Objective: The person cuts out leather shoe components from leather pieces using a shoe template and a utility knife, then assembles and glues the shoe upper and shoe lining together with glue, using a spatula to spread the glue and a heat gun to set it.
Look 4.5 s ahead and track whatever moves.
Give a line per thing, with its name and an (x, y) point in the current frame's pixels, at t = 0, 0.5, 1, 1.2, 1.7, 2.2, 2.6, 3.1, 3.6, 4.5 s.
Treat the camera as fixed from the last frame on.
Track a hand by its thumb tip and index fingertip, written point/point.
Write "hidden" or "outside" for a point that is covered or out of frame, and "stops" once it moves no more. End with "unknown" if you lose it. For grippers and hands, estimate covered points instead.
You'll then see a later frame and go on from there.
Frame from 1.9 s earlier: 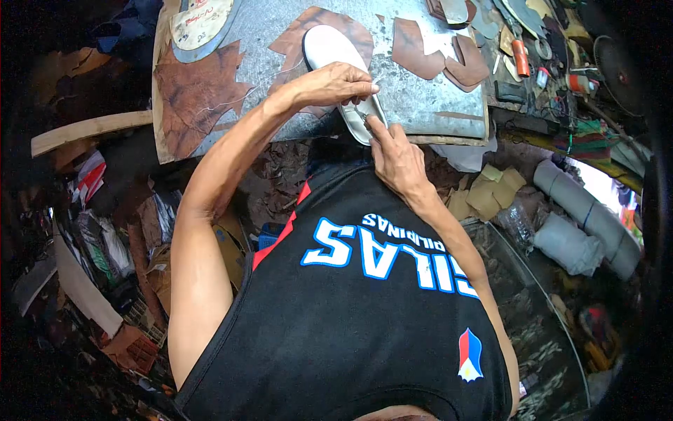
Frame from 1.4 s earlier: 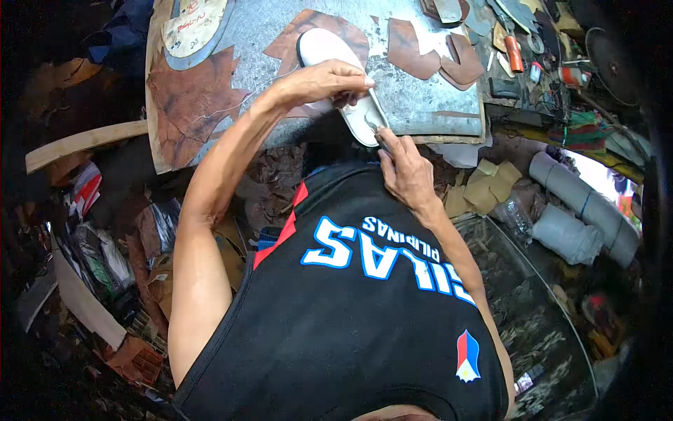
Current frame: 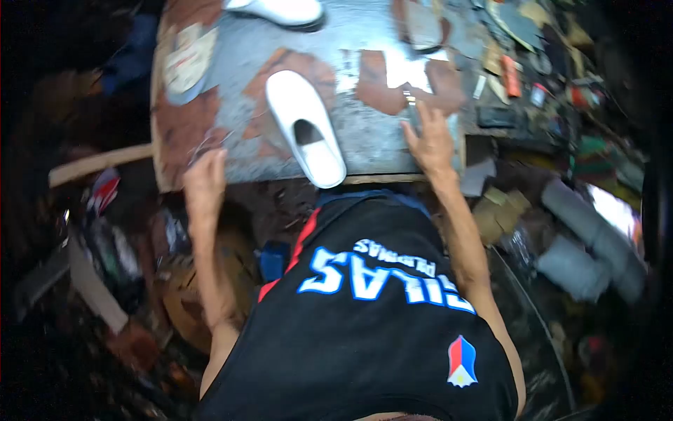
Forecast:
white clog shoe with black sole: (305, 126) (301, 117) (287, 111) (280, 110) (255, 104) (247, 107) (253, 109) (263, 98) (283, 84) (290, 93)
orange canister torch with metal nozzle: (511, 76) (511, 76) (511, 76) (511, 76) (511, 76) (511, 76) (509, 73) (518, 69) (434, 183) (347, 193)
left hand: (221, 152)/(219, 152) (318, 112)/(320, 121) (253, 113)/(266, 96) (239, 111)/(260, 93) (214, 110)/(240, 92) (219, 111)/(237, 97) (218, 111)/(238, 96) (220, 107)/(242, 85) (240, 93)/(260, 71) (243, 96)/(271, 74)
right hand: (405, 124)/(418, 101) (412, 124)/(421, 97) (351, 134)/(352, 103) (292, 129)/(290, 88) (255, 161)/(245, 126) (476, 117)/(485, 107) (511, 93)/(517, 88) (512, 71)/(523, 68) (443, 190)/(431, 133) (334, 211)/(338, 154)

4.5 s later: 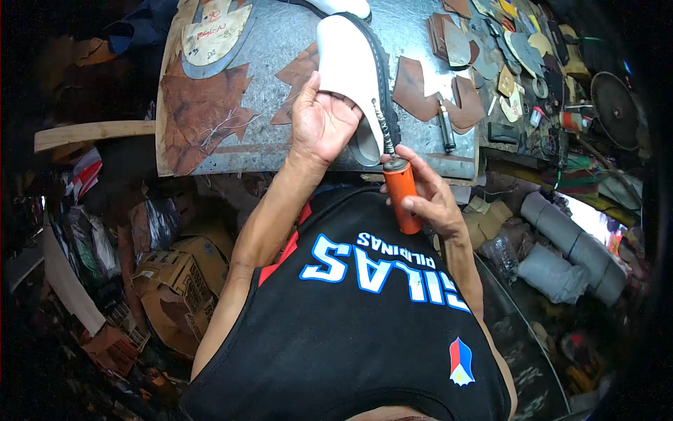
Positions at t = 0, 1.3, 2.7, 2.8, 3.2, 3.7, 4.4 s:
white clog shoe with black sole: (356, 82) hidden (352, 134) (350, 136) (351, 136) (345, 134) (343, 131)
orange canister torch with metal nozzle: (400, 187) hidden (385, 133) (382, 131) (383, 131) (367, 143) (369, 148)

